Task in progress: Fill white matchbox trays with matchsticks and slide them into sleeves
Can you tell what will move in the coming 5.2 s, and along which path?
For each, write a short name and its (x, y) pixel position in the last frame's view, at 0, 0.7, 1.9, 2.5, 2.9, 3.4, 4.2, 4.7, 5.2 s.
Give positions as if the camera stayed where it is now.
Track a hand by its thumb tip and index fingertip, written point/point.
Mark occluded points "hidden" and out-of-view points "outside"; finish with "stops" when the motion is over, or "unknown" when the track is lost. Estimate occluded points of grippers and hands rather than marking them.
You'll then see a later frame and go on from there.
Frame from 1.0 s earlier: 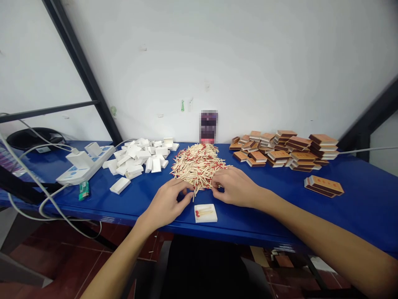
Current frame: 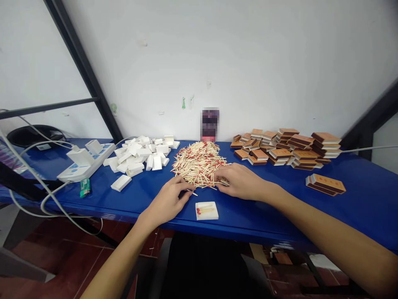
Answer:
small bunch of red-tipped matchsticks: hidden hidden hidden hidden hidden (203, 186) (203, 187) (207, 198) hidden
left hand: (192, 190)/(198, 192) (193, 190)/(197, 192) (205, 199)/(204, 173) (206, 196)/(206, 176) (205, 195)/(206, 178) (201, 190)/(201, 175) (203, 194)/(203, 179) (192, 184)/(193, 169) (205, 220)/(221, 207)
right hand: (219, 184)/(218, 185) (213, 178)/(217, 183) (205, 187)/(204, 190) (205, 189)/(203, 193) (204, 189)/(203, 193) (206, 185)/(208, 189) (202, 194)/(206, 199) (212, 200)/(214, 204) (215, 191)/(217, 194)

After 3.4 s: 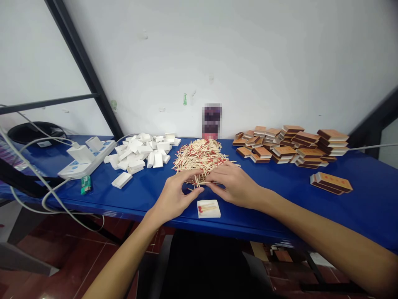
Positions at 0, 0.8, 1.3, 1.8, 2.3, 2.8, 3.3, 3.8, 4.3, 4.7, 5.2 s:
small bunch of red-tipped matchsticks: (205, 184) (205, 185) (209, 196) hidden hidden hidden hidden hidden hidden hidden hidden
red-tipped matchstick: hidden hidden hidden hidden (215, 190) (220, 195) (209, 201) hidden hidden hidden hidden
left hand: (203, 188)/(203, 172) (205, 192)/(205, 177) (194, 181)/(195, 166) (207, 218)/(223, 205) (202, 218)/(211, 203) (209, 216)/(203, 203) (179, 177)/(184, 177) (191, 192)/(193, 190) (194, 190)/(192, 194) (197, 190)/(194, 194) (198, 190)/(196, 194)
right hand: (208, 183)/(209, 187) (204, 192)/(208, 197) (214, 198)/(217, 202) (217, 188)/(219, 192) (225, 193)/(227, 196) (225, 197)/(228, 195) (215, 200)/(216, 202) (217, 214)/(215, 201) (215, 190)/(213, 190) (206, 187)/(209, 189) (212, 187)/(212, 191)

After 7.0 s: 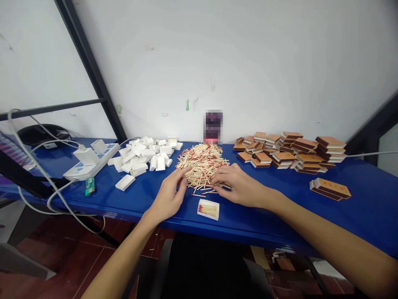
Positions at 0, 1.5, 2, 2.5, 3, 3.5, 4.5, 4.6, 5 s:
left hand: (187, 178)/(193, 171) (200, 195)/(200, 197) (198, 191)/(202, 191) (198, 193)/(201, 193) (193, 192)/(199, 194) (196, 197)/(199, 194) (188, 188)/(196, 190) (190, 191)/(195, 191) (194, 194)/(198, 193)
right hand: (214, 187)/(212, 189) (213, 183)/(203, 173) (206, 188)/(208, 187) (203, 193)/(201, 197) (207, 190)/(205, 194) (220, 188)/(215, 190) (204, 196)/(205, 195) (205, 197)/(206, 197) (208, 196)/(208, 196)

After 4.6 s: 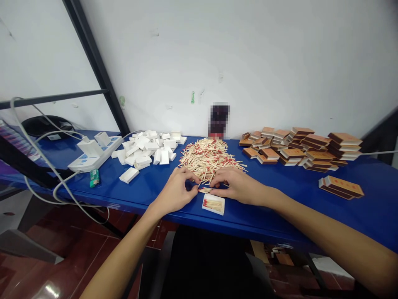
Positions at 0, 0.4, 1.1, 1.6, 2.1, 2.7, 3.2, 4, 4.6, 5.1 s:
white matchbox tray: (213, 203) (213, 203) (213, 203) (213, 203) (216, 207) (215, 205) (219, 198) stops
small bunch of red-tipped matchsticks: (206, 190) (208, 188) (213, 188) (216, 188) (218, 186) (220, 204) (219, 195) hidden hidden hidden
left hand: (194, 186)/(199, 185) (199, 188)/(202, 188) (202, 190)/(204, 191) (205, 192)/(210, 193) (208, 193)/(209, 194) (203, 187)/(204, 190) (210, 198)/(212, 200) (211, 202)/(214, 198) (211, 205)/(203, 203) (210, 203)/(210, 202)
right hand: (210, 192)/(210, 191) (212, 191)/(213, 191) (220, 189)/(216, 190) (222, 190)/(222, 190) (225, 189)/(224, 189) (226, 208)/(227, 210) (222, 197)/(220, 198) (235, 184)/(238, 187) (233, 191)/(235, 193) (232, 191)/(230, 192)

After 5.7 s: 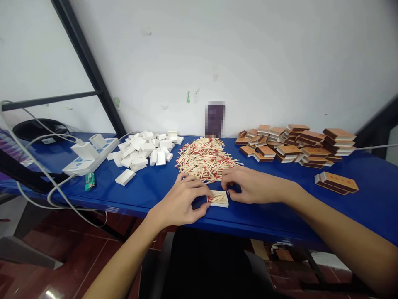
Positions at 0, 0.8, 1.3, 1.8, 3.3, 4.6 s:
left hand: (209, 203)/(213, 202) (197, 185)/(199, 184) (198, 185)/(201, 182) (203, 180)/(199, 182) (196, 172)/(196, 175) (194, 174)/(191, 181)
right hand: (233, 192)/(231, 196) (222, 184)/(216, 184) (217, 179)/(215, 180) (215, 176)/(217, 179) (216, 180)/(212, 182) (217, 183)/(213, 185)

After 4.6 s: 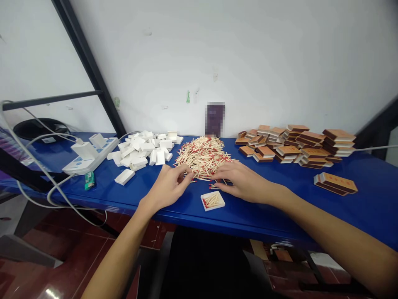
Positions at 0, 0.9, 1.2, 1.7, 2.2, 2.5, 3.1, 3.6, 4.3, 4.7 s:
small bunch of red-tipped matchsticks: (215, 186) (216, 187) (215, 188) (215, 186) (214, 181) (213, 181) (210, 176) (207, 178) hidden hidden
left hand: (192, 174)/(190, 181) (197, 186)/(200, 187) (199, 186)/(203, 187) (198, 186)/(206, 182) (200, 186)/(200, 189) (193, 176)/(204, 172) (210, 180)/(209, 178) (211, 180)/(206, 179) (191, 190)/(193, 187) (193, 183)/(190, 187)
right hand: (215, 183)/(212, 185) (219, 187)/(220, 190) (217, 188)/(217, 190) (217, 187)/(219, 189) (214, 183)/(215, 185) (213, 182)/(213, 185) (213, 173)/(211, 176) (212, 180)/(209, 182) (223, 192)/(215, 190) (219, 189)/(219, 192)

